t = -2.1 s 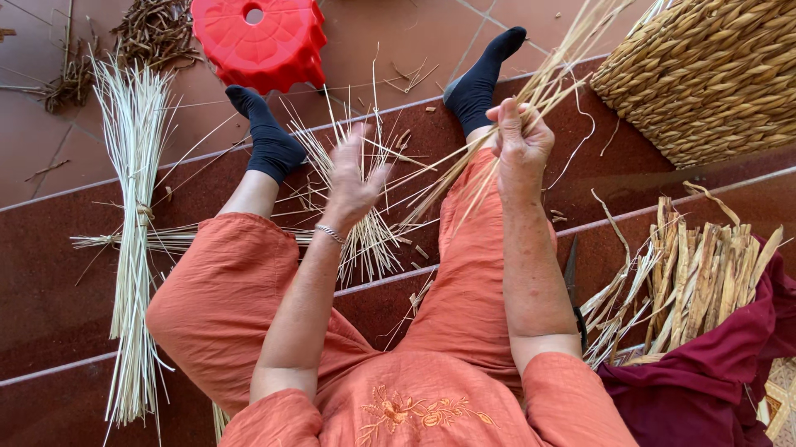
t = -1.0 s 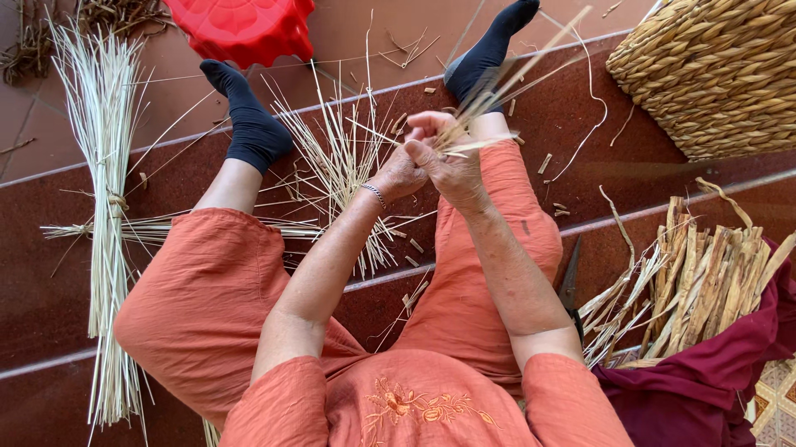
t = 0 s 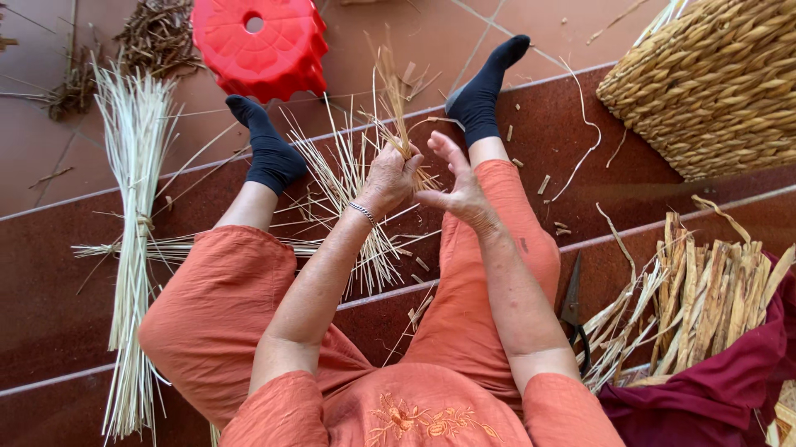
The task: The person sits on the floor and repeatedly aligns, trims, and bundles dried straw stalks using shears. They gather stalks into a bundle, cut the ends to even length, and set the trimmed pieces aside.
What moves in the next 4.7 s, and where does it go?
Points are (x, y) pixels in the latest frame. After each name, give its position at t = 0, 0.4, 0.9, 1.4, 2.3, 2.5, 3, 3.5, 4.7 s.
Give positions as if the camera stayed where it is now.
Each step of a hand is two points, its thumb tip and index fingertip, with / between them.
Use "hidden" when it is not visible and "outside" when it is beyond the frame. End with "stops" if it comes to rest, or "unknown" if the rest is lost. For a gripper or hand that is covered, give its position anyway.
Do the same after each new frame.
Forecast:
bundle of tan straw stalks: (397, 109) (361, 86) (374, 111) (427, 176) (404, 171) (400, 172) (396, 169) (394, 167) (412, 168)
large black-handled shears: (571, 313) (571, 313) (571, 313) (571, 313) (571, 313) (571, 313) (571, 313) (586, 305) (511, 252)
left hand: (423, 157)/(418, 153) (405, 146)/(404, 144) (394, 175)/(405, 182) (408, 230)/(409, 235) (406, 233)/(414, 230) (407, 231)/(412, 229) stops
right hand: (413, 199)/(435, 131) (394, 181)/(391, 182) (380, 252)/(381, 239) (458, 186)/(450, 167) (519, 206)/(517, 200) (562, 266)/(565, 265) (550, 336)/(577, 322) (566, 313)/(591, 301) (500, 296)/(531, 234)

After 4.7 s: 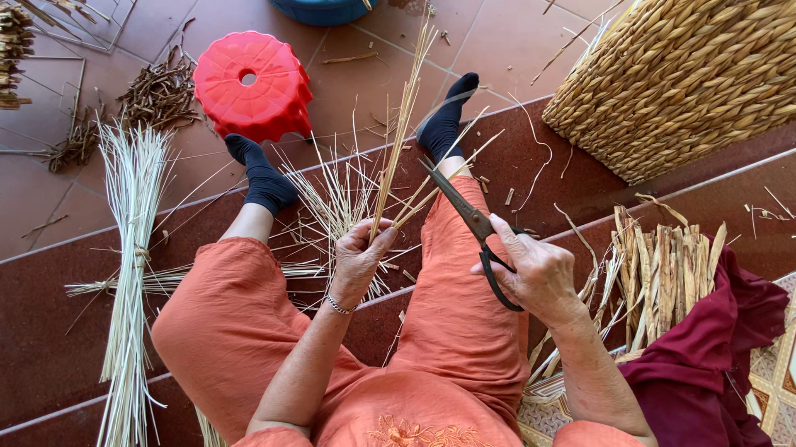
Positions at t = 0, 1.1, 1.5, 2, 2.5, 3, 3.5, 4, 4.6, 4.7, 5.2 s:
bundle of tan straw stalks: (391, 174) (397, 167) (386, 174) (355, 179) (367, 177) (378, 178) (373, 180) (391, 185) (398, 190) stops
large black-handled shears: (479, 227) (441, 238) (453, 248) (455, 253) (454, 246) (481, 231) (470, 242) (483, 232) (477, 227) (482, 221) (489, 213)
left hand: (391, 234)/(392, 225) (394, 231)/(399, 224) (381, 223)/(393, 222) (375, 222)/(377, 220) (381, 226)/(385, 221) (384, 231)/(387, 224) (385, 231)/(388, 225) (394, 235)/(399, 230) (395, 240)/(401, 235) stops
right hand: (475, 268)/(494, 212) (466, 265)/(447, 226) (468, 275)/(446, 236) (474, 282)/(445, 258) (483, 278)/(434, 239) (503, 260)/(445, 231) (480, 266)/(440, 247) (486, 271)/(449, 221) (453, 259)/(467, 212) (453, 254)/(471, 207) (468, 244)/(464, 206)

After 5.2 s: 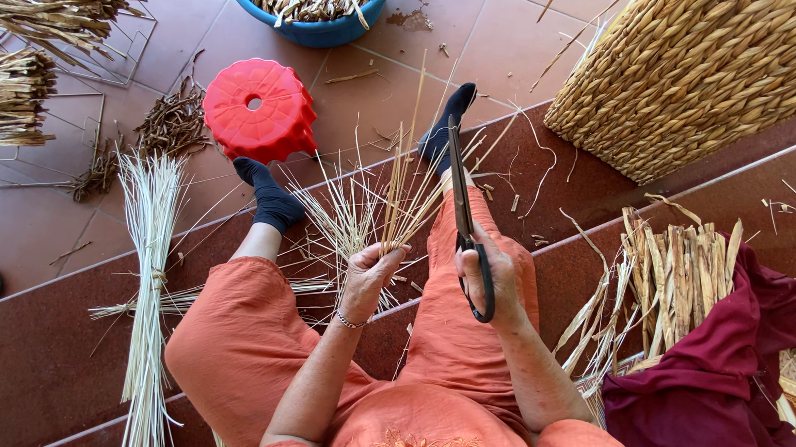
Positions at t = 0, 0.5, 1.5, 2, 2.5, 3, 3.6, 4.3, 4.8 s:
bundle of tan straw stalks: (398, 205) (397, 205) (389, 206) (386, 206) (378, 204) (383, 205) (388, 205) (392, 195) (377, 204)
large black-handled shears: (465, 230) (460, 237) (521, 214) (524, 210) (500, 232) (490, 233) (493, 229) (472, 244) (466, 262)
left hand: (399, 253)/(406, 250) (398, 251)/(406, 247) (389, 251)/(396, 253) (387, 252)/(393, 254) (383, 247)/(390, 248) (386, 250)/(393, 251) (389, 250)/(396, 252) (381, 240)/(392, 242) (381, 243)/(386, 242)
right hand: (468, 255)/(464, 217) (503, 273)/(442, 231) (508, 240)/(521, 191) (523, 236)/(524, 197) (486, 277)/(509, 221) (475, 274)/(499, 219) (488, 257)/(495, 215) (470, 269)/(472, 229) (463, 287)/(461, 245)

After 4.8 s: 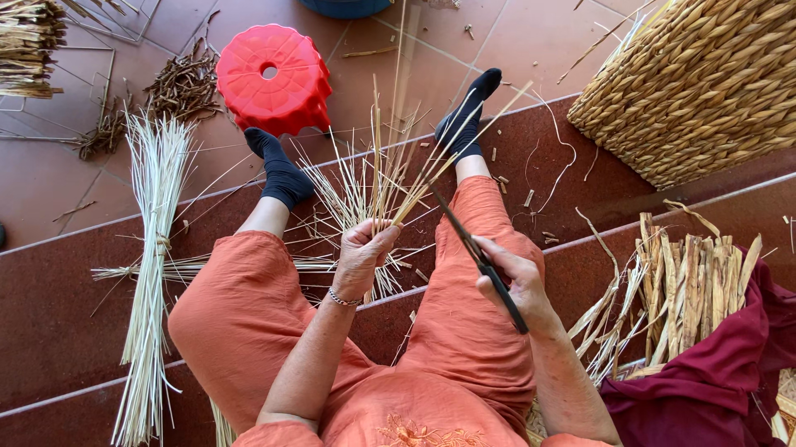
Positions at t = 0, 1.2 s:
large black-handled shears: (479, 256) (537, 214)
right hand: (475, 282)/(475, 238) (535, 249)/(538, 198)

